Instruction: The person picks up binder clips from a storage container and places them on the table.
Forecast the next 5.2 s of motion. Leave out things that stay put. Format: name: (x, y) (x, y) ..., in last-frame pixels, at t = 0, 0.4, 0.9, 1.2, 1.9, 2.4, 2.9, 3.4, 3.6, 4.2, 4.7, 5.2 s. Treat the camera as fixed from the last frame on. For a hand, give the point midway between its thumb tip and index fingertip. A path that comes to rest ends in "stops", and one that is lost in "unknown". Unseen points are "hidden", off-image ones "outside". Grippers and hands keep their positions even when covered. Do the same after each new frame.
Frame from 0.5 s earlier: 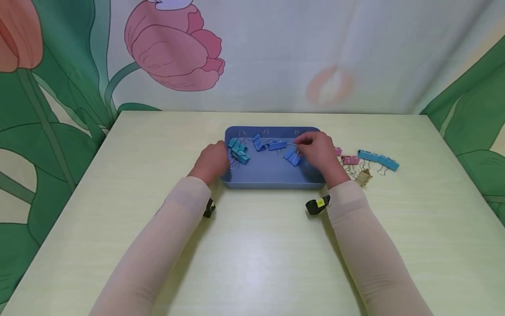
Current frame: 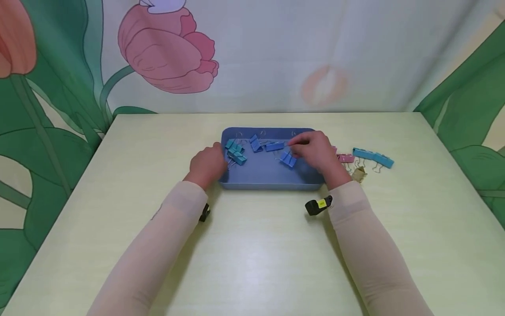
blue binder clip: (288, 159) (296, 151) (318, 149) (335, 150) (359, 151) (373, 161) (371, 171) (367, 174) stops
right hand: (281, 146) (290, 143) (314, 141) (330, 141) (353, 141) (362, 149) (359, 157) (356, 160) (356, 160) (359, 155) (354, 143) (334, 134)

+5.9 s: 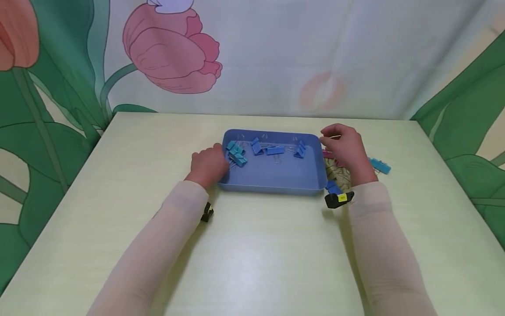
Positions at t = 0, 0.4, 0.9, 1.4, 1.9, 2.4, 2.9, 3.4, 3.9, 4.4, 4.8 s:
blue binder clip: (300, 149) (300, 149) (300, 149) (297, 152) (298, 160) (295, 164) (294, 163) (302, 159) (324, 157) (349, 160) (362, 174)
right hand: (309, 137) (295, 137) (282, 139) (282, 144) (283, 150) (286, 153) (289, 153) (298, 149) (320, 149) (343, 153) (355, 161)

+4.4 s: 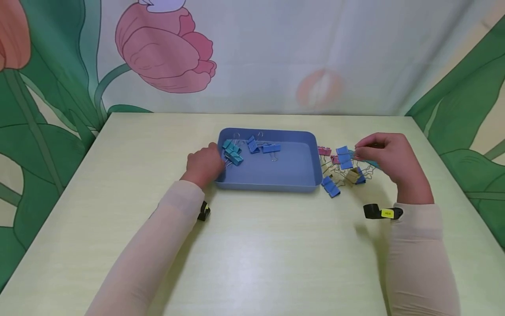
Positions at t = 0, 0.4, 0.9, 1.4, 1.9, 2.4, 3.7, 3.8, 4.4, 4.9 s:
blue binder clip: (344, 157) (357, 170) (359, 182) (355, 191) (351, 193) stops
right hand: (339, 150) (350, 158) (351, 170) (347, 178) (343, 181) (344, 179) (322, 151) (320, 149) (302, 144) (285, 144)

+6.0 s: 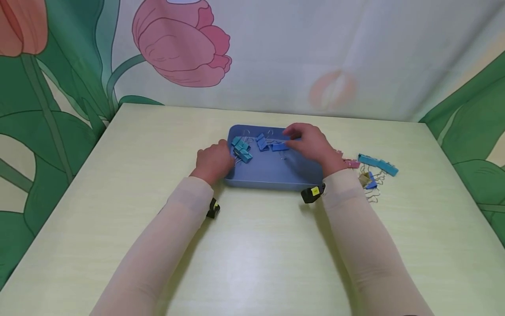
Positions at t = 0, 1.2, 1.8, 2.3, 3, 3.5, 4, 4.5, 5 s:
blue binder clip: (280, 147) (279, 154) (282, 159) (283, 161) (285, 161) (291, 156) (306, 152) (330, 152) (350, 153)
right hand: (276, 140) (275, 148) (277, 151) (278, 151) (280, 153) (288, 149) (303, 147) (326, 147) (346, 149)

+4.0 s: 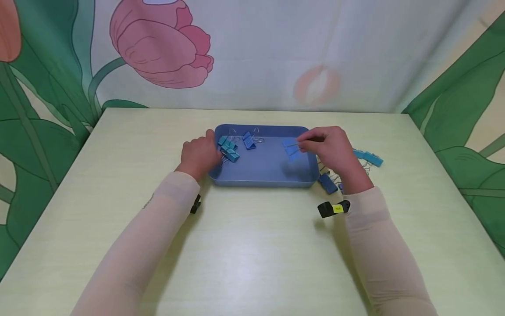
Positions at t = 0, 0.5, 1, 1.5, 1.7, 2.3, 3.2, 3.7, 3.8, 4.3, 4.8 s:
blue binder clip: (291, 148) (314, 147) (334, 147) (356, 155) (363, 159) (371, 170) (373, 183) stops
right hand: (288, 144) (310, 142) (330, 143) (350, 150) (356, 153) (362, 162) (362, 172) (360, 172) (360, 172) (360, 170) (363, 163)

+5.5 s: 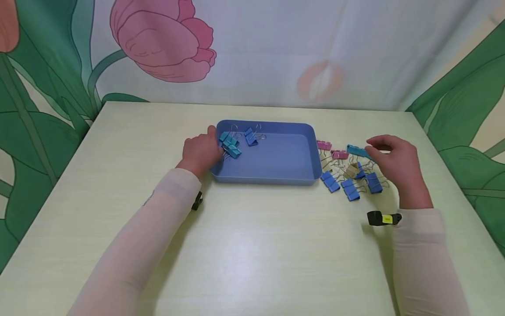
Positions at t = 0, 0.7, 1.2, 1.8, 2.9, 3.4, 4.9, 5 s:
blue binder clip: (251, 137) (251, 137) (251, 137) (251, 137) (251, 137) (251, 140) (273, 143) (276, 140)
right hand: (350, 145) (319, 136) (296, 132) (275, 130) (250, 130) (249, 133) (268, 132) (271, 131)

